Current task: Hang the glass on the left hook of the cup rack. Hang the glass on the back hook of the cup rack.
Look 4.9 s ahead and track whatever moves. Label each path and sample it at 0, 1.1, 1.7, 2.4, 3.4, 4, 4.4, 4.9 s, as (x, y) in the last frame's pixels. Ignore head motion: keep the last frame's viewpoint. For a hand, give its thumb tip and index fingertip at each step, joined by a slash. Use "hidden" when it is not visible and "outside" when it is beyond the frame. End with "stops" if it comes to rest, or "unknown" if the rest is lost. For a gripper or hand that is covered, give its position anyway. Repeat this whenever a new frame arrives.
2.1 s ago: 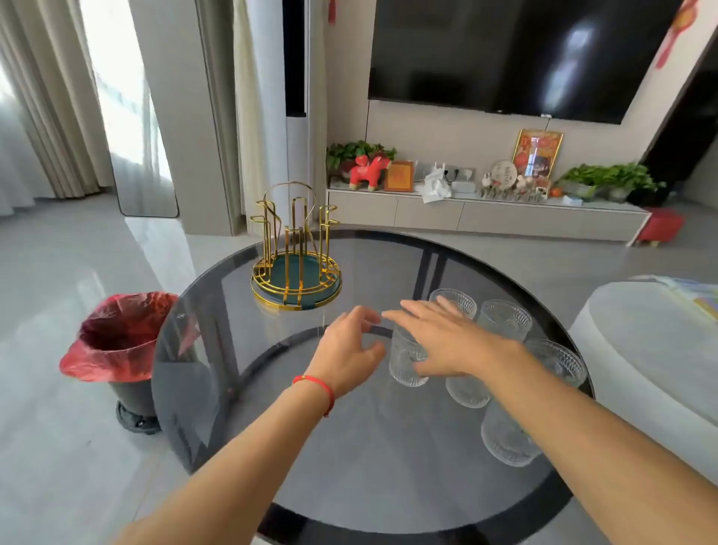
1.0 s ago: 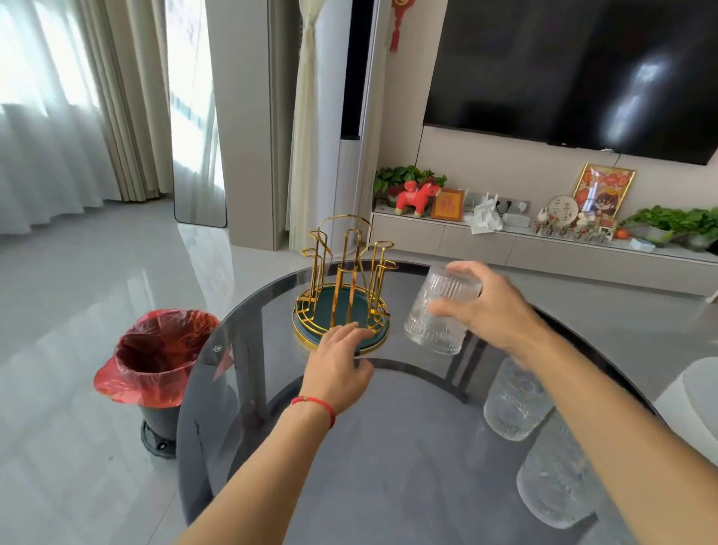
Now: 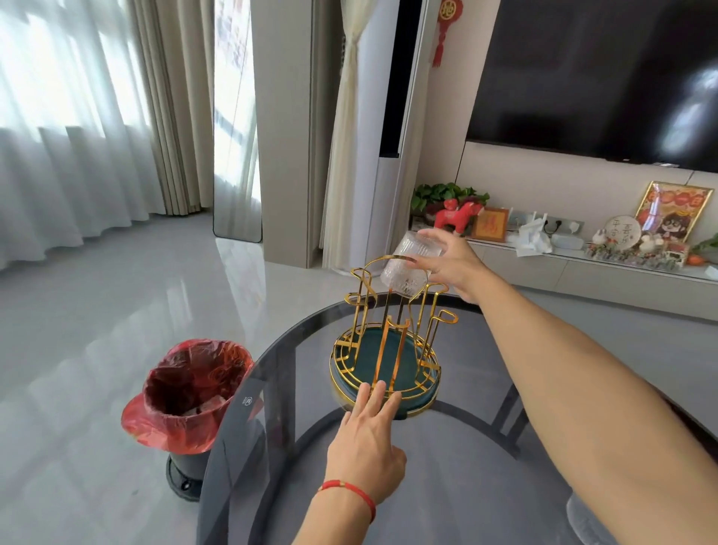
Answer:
ribbed clear glass: (411, 264) (398, 292) stops
ribbed clear glass: hidden hidden (617, 519) (533, 479) (421, 230) (369, 241) (360, 245) (359, 273)
left hand: (395, 439)/(399, 382) (401, 441)/(401, 384) (501, 501)/(496, 454) (508, 457)/(495, 461) (395, 423)/(394, 382) (394, 425)/(393, 382) stops
right hand: (403, 261)/(417, 234) (412, 298)/(414, 257) (603, 538)/(582, 439) (537, 481)/(535, 427) (406, 223)/(442, 196) (351, 243)/(382, 201) (342, 245)/(371, 212) (344, 275)/(367, 247)

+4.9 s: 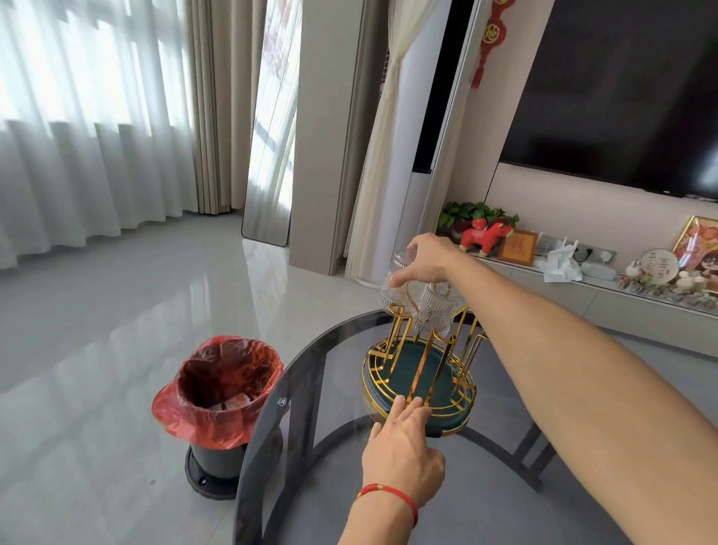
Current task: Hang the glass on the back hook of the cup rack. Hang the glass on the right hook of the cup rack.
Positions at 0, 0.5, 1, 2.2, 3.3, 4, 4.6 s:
ribbed clear glass: (402, 283) (393, 307) stops
ribbed clear glass: hidden hidden hidden (564, 501) (534, 278) (485, 302) (473, 323)
left hand: (429, 445)/(433, 401) (426, 446)/(434, 403) (439, 430)/(442, 398) outside (470, 475)/(451, 414) (457, 466)/(445, 409) (460, 469)/(450, 421)
right hand: (387, 285)/(409, 258) (392, 300)/(405, 275) (464, 295)/(468, 276) outside (523, 269)/(568, 255) (471, 295)/(499, 274) (458, 321)/(486, 287)

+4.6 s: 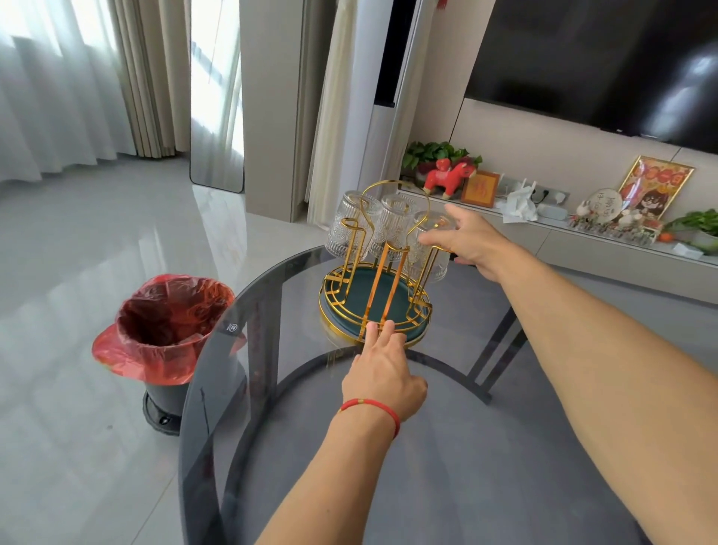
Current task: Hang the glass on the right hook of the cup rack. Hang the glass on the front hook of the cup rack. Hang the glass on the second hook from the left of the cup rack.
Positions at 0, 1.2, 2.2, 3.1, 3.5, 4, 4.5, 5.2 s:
ribbed clear glass: (430, 245) (432, 229) stops
ribbed clear glass: hidden outside (479, 391) (436, 243) (429, 271) stops
ribbed clear glass: outside outside outside outside outside outside outside (584, 487)
left hand: (413, 373)/(404, 334) outside (514, 414)/(462, 312) (411, 388)/(395, 326) (402, 376)/(385, 322) (449, 399)/(442, 343) (594, 539)/(618, 499) (583, 444)/(542, 427)
right hand: (413, 237)/(443, 206) outside (458, 427)/(470, 330) (415, 239)/(459, 205) (410, 270)/(450, 233) (509, 394)/(518, 346) outside (631, 536)/(611, 464)

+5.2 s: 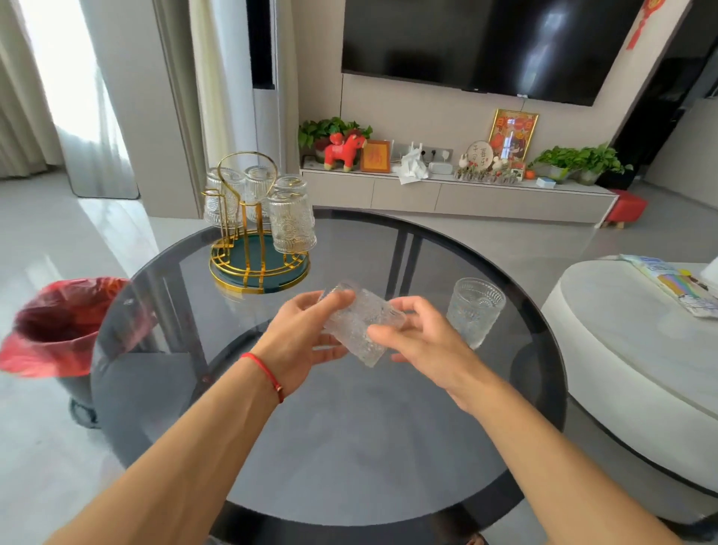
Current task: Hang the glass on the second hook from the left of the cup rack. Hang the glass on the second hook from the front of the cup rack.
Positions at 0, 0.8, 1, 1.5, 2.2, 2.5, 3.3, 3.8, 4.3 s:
ribbed clear glass: (363, 324) (246, 194) (215, 158) (201, 183) (197, 217) stops
ribbed clear glass: (473, 312) (473, 312) (473, 312) (473, 312) (473, 312) (473, 312) (431, 312) (308, 282) (232, 178)
left hand: (352, 295)/(345, 300) (247, 299)/(251, 273) (245, 303)/(245, 266) (244, 308)/(243, 266) (243, 312)/(244, 267) (249, 298)/(257, 273) (378, 317)/(375, 304) (317, 268)/(291, 250) (174, 225)/(192, 227)
right hand: (367, 331)/(382, 307) (215, 181)/(253, 168) (184, 145)/(232, 133) (177, 175)/(221, 157) (190, 215)/(223, 191) (303, 262)/(297, 254) (422, 311)/(442, 271) (289, 300)/(308, 264) (206, 180)/(256, 142)

